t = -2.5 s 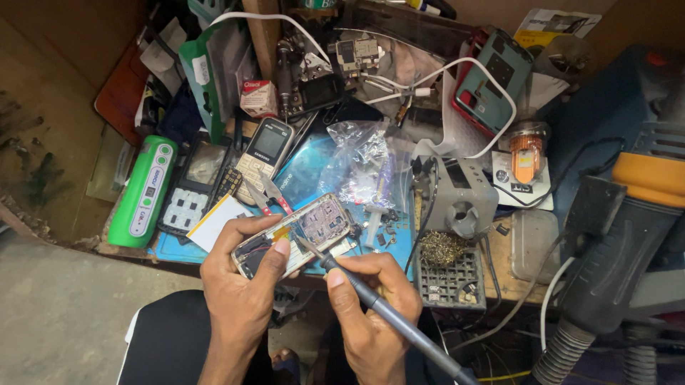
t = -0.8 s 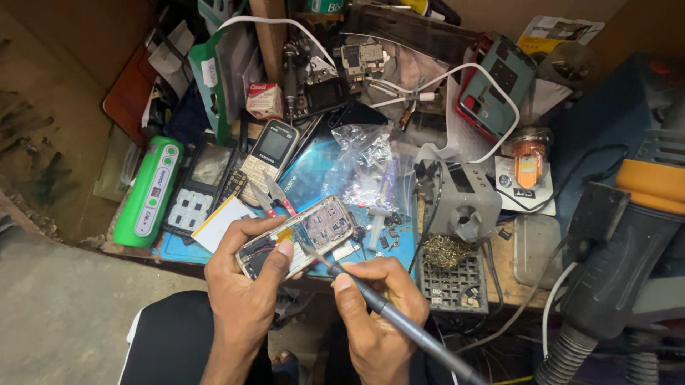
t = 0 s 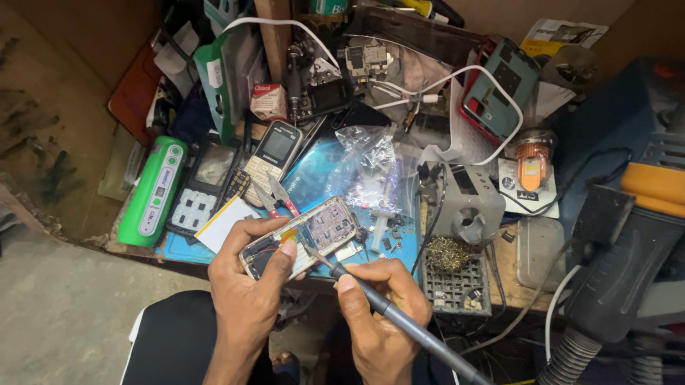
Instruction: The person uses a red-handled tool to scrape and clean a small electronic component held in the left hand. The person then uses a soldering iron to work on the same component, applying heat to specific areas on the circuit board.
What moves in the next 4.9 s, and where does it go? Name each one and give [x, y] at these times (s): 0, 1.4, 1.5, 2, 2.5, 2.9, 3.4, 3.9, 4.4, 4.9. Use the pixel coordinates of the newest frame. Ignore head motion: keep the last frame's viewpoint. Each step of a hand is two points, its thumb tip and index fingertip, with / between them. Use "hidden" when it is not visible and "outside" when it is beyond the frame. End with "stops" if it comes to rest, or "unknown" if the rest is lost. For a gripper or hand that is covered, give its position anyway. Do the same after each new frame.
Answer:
right hand: [344, 281]/[352, 274] [348, 282]/[356, 279] [348, 282]/[356, 280] [351, 281]/[359, 278] [343, 276]/[350, 269] [343, 276]/[350, 269] [341, 274]/[348, 266] [340, 275]/[347, 267] [343, 278]/[348, 271] [358, 289]/[363, 280]

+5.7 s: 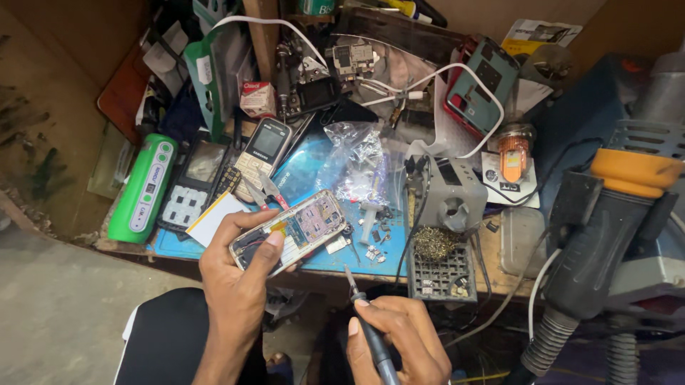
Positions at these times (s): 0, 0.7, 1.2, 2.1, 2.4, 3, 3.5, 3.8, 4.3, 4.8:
gray soldering iron: [372, 335] [447, 340] [473, 329] [480, 322] [477, 327] [477, 322] [467, 328] [471, 336] [479, 335] [495, 338]
gray soldering stand with brass wool: [444, 226] [444, 226] [444, 226] [444, 226] [444, 226] [444, 226] [444, 226] [444, 226] [444, 226] [453, 238]
right hand: [356, 321]/[362, 306] [424, 315]/[443, 304] [450, 304]/[461, 302] [465, 303]/[474, 289] [467, 297]/[466, 290] [449, 295]/[461, 291] [441, 303]/[451, 286] [450, 318]/[458, 300] [458, 314]/[470, 296] [480, 323]/[495, 312]

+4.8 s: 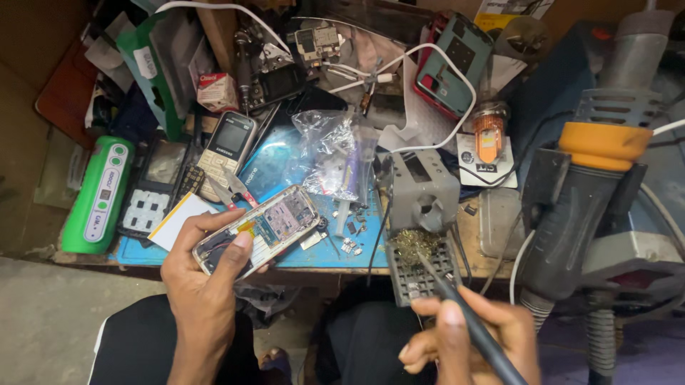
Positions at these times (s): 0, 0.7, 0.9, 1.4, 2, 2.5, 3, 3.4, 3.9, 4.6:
gray soldering iron: [471, 321] [461, 330] [440, 329] [428, 315] [420, 313] [365, 304] [330, 300] [333, 299] [338, 297] [341, 295]
gray soldering stand with brass wool: [424, 225] [414, 211] stops
right hand: [455, 308]/[471, 295] [468, 325]/[433, 309] [434, 319]/[423, 303] [414, 301]/[410, 285] [406, 304]/[417, 286] [324, 279]/[336, 258] [290, 273]/[296, 258] [287, 270]/[293, 253] [289, 265]/[293, 249] [292, 264]/[296, 247]

